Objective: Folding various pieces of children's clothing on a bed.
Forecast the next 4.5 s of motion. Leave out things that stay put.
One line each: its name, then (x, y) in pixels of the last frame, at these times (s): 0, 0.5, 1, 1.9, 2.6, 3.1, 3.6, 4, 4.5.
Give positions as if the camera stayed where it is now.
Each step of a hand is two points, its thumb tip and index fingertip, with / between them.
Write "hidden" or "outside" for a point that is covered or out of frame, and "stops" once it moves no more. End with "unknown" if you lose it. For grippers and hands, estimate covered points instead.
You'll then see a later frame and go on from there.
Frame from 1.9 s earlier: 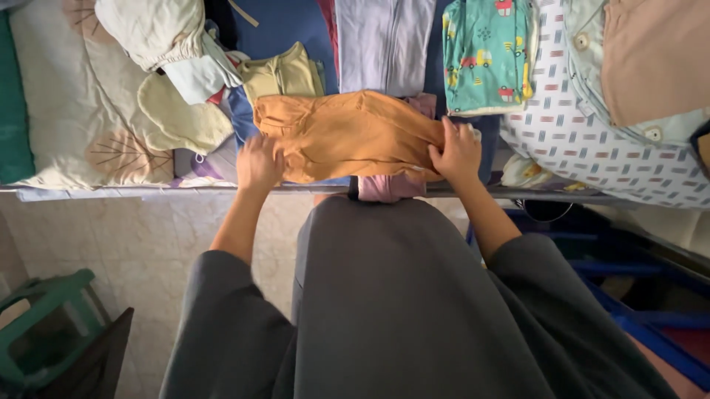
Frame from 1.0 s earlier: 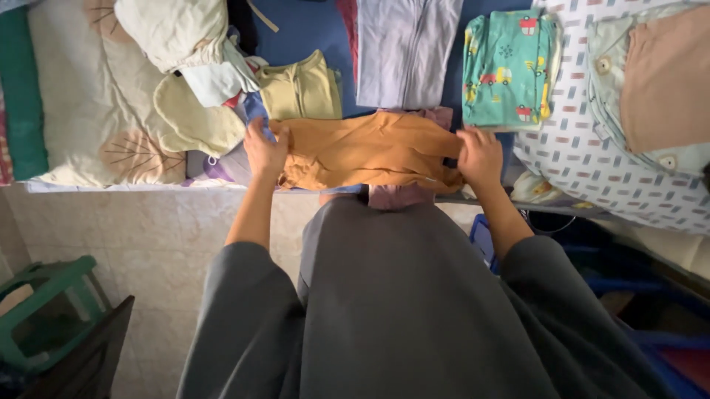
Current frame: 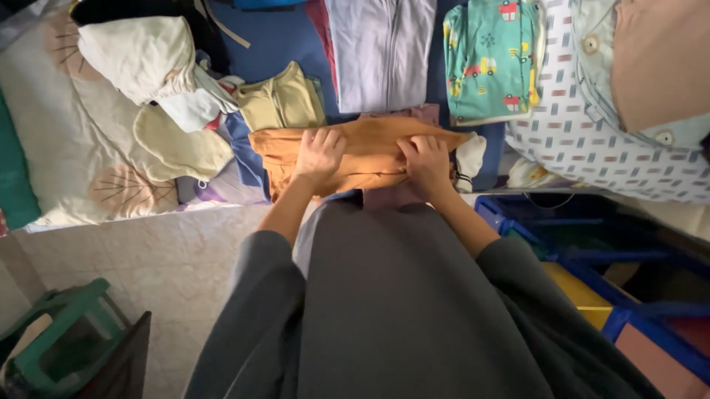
left hand: (339, 149)/(342, 140) (338, 170)/(330, 131) (424, 161)/(433, 135) (426, 158)/(436, 140) (436, 174)/(435, 134) (310, 132)/(303, 123) (264, 131)/(252, 138) (322, 138)/(319, 135) (320, 151)/(322, 135)
right hand: (404, 157)/(399, 141) (388, 154)/(412, 122) (446, 139)/(448, 142) (401, 180)/(407, 165) (450, 166)/(467, 149) (440, 133)/(443, 129) (443, 127)/(447, 127) (373, 163)/(374, 144) (328, 188)/(324, 162)

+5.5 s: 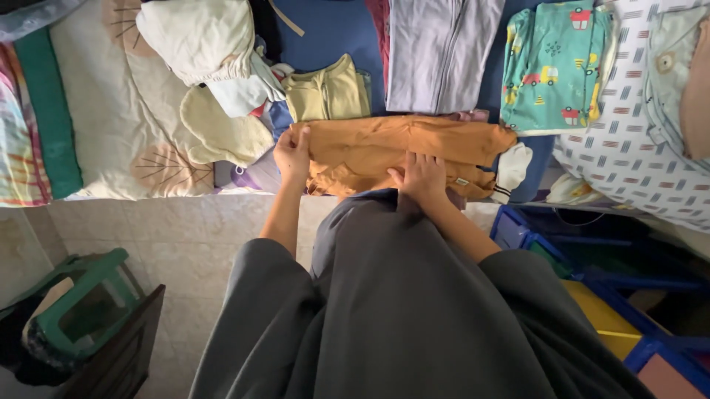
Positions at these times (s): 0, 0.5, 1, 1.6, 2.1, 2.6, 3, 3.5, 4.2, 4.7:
orange zip-up baby romper: (390, 152) (398, 154) (407, 154) (409, 154) (406, 155) (388, 152) (393, 145) (394, 149) (408, 144) (415, 148)
left hand: (306, 128)/(301, 134) (309, 140)/(287, 134) (372, 127)/(365, 127) (346, 108)/(327, 118) (310, 168)/(314, 156) (315, 200)/(313, 184) (305, 148)/(303, 152) (307, 157)/(286, 149) (364, 170)/(345, 121) (424, 187)/(406, 137)
right hand: (390, 171)/(411, 141) (416, 170)/(432, 161) (454, 162)/(473, 148) (495, 124)/(499, 124) (411, 185)/(407, 171) (425, 190)/(431, 186) (472, 156)/(478, 150) (467, 153)/(493, 149) (505, 165)/(504, 148) (521, 153)/(512, 132)

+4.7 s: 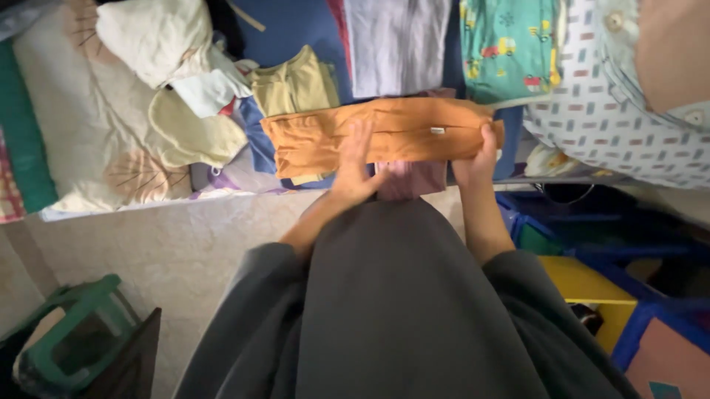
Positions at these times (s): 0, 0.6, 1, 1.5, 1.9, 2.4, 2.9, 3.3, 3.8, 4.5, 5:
orange zip-up baby romper: (380, 131) (314, 140) (310, 151) (282, 177) (312, 189) (301, 119) (306, 120) (306, 128) (296, 137) (317, 137) (314, 133)
left hand: (392, 167)/(369, 121) (280, 152)/(280, 138) (269, 173)/(277, 160) (233, 203)/(265, 172) (287, 219)/(300, 182) (289, 176)/(287, 172) (297, 182)/(299, 187) (282, 143)/(285, 156) (287, 136)/(263, 116) (312, 194)/(309, 198) (335, 188)/(338, 190)
right hand: (484, 123)/(473, 105) (319, 162)/(313, 141) (337, 154)/(345, 144) (288, 255)/(280, 230) (323, 203)/(314, 162) (326, 159)/(330, 149) (340, 160)/(352, 164) (326, 124)/(339, 127) (295, 128)/(294, 99) (351, 179)/(357, 180) (351, 170)/(356, 171)

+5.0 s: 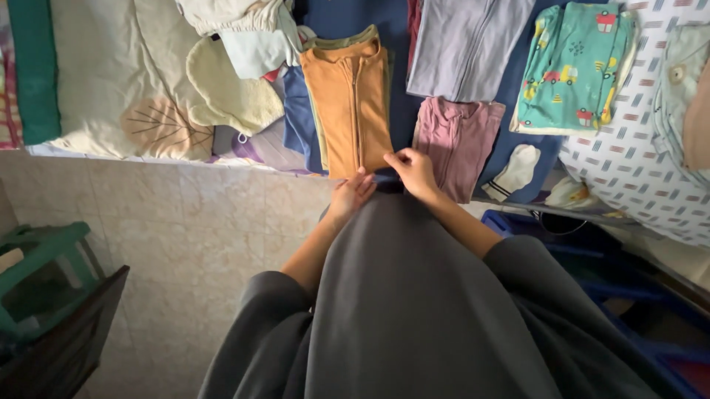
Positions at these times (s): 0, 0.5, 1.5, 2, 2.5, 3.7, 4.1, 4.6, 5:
orange zip-up baby romper: (348, 111) (346, 116) (343, 114) (367, 106) (382, 127) stops
khaki folded baby romper: (346, 41) (346, 41) (333, 48) (349, 52) hidden hidden hidden hidden hidden
pink folded baby romper: (456, 146) (456, 146) (456, 146) (456, 146) (456, 146) (551, 98) (493, 74) stops
beige zip-up baby romper: hidden hidden hidden hidden hidden (480, 193) (459, 158) (454, 167) (471, 194)
left hand: (358, 171)/(361, 174) (364, 167)/(366, 171) (360, 168)/(343, 179) (381, 134)/(351, 70) (401, 158)/(387, 114) (523, 129)/(524, 123) (432, 191)/(411, 184) (439, 203)/(433, 196) (453, 187)/(447, 177)
right hand: (387, 157)/(389, 159) (384, 159)/(393, 163) (357, 88)/(353, 73) (414, 170)/(447, 142) (435, 185)/(471, 156) (595, 138)/(593, 129) (474, 192)/(480, 181) (472, 199)/(461, 199) (471, 234)/(471, 203)

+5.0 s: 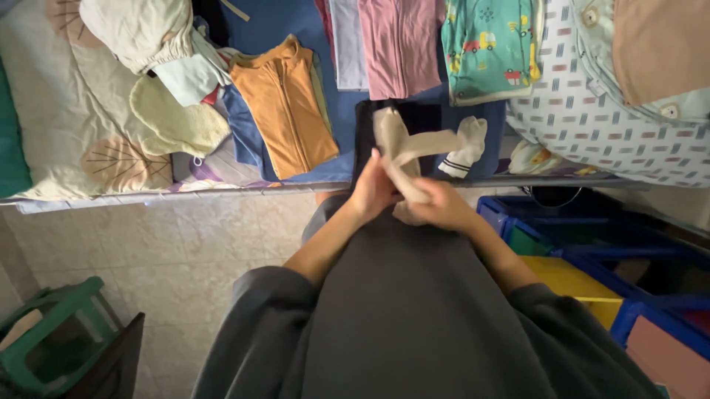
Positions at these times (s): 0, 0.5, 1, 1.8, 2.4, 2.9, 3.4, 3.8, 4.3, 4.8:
beige zip-up baby romper: (404, 161) (355, 118) (342, 129) (339, 141) (336, 118) (345, 114) (333, 120) (333, 114) (326, 103) (328, 89)
left hand: (383, 157)/(388, 152) (290, 139)/(309, 116) (259, 175)/(259, 172) (251, 124)/(247, 122) (259, 173)/(261, 177) (270, 177)/(254, 169) (276, 156)/(255, 148) (252, 140)/(240, 145) (228, 152)/(212, 136) (203, 125)/(149, 87)
right hand: (411, 200)/(409, 170) (422, 119)/(423, 107) (442, 147)/(439, 145) (432, 110)/(432, 103) (437, 144)/(435, 147) (443, 145)/(445, 146) (432, 157)/(439, 148) (438, 128)/(450, 132) (467, 105)/(466, 105) (497, 64)/(493, 69)

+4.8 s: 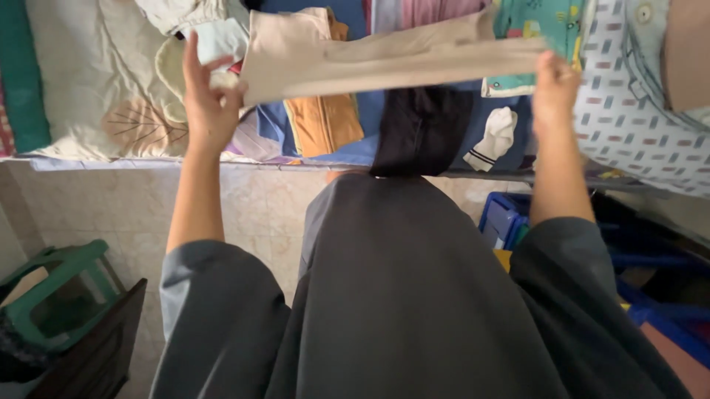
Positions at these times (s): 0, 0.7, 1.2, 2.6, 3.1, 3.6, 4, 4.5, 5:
beige zip-up baby romper: (377, 61) (373, 102) (368, 96) (359, 115) (365, 117) (371, 124) (372, 128) (357, 124) (370, 119)
left hand: (241, 86)/(193, 37) (282, 150)/(263, 125) (331, 132)/(272, 128) (275, 115)/(269, 94) (274, 96)/(272, 91) (395, 96)/(391, 93) (414, 104)/(406, 97) (443, 100)/(434, 99) (460, 96)/(459, 89)
right hand: (545, 55)/(538, 60) (475, 140)/(489, 140) (419, 153)/(451, 120) (448, 113)/(443, 91) (459, 98)/(451, 84) (466, 108)/(477, 98) (467, 108)/(469, 107) (455, 107)/(471, 100) (486, 91)/(486, 96)

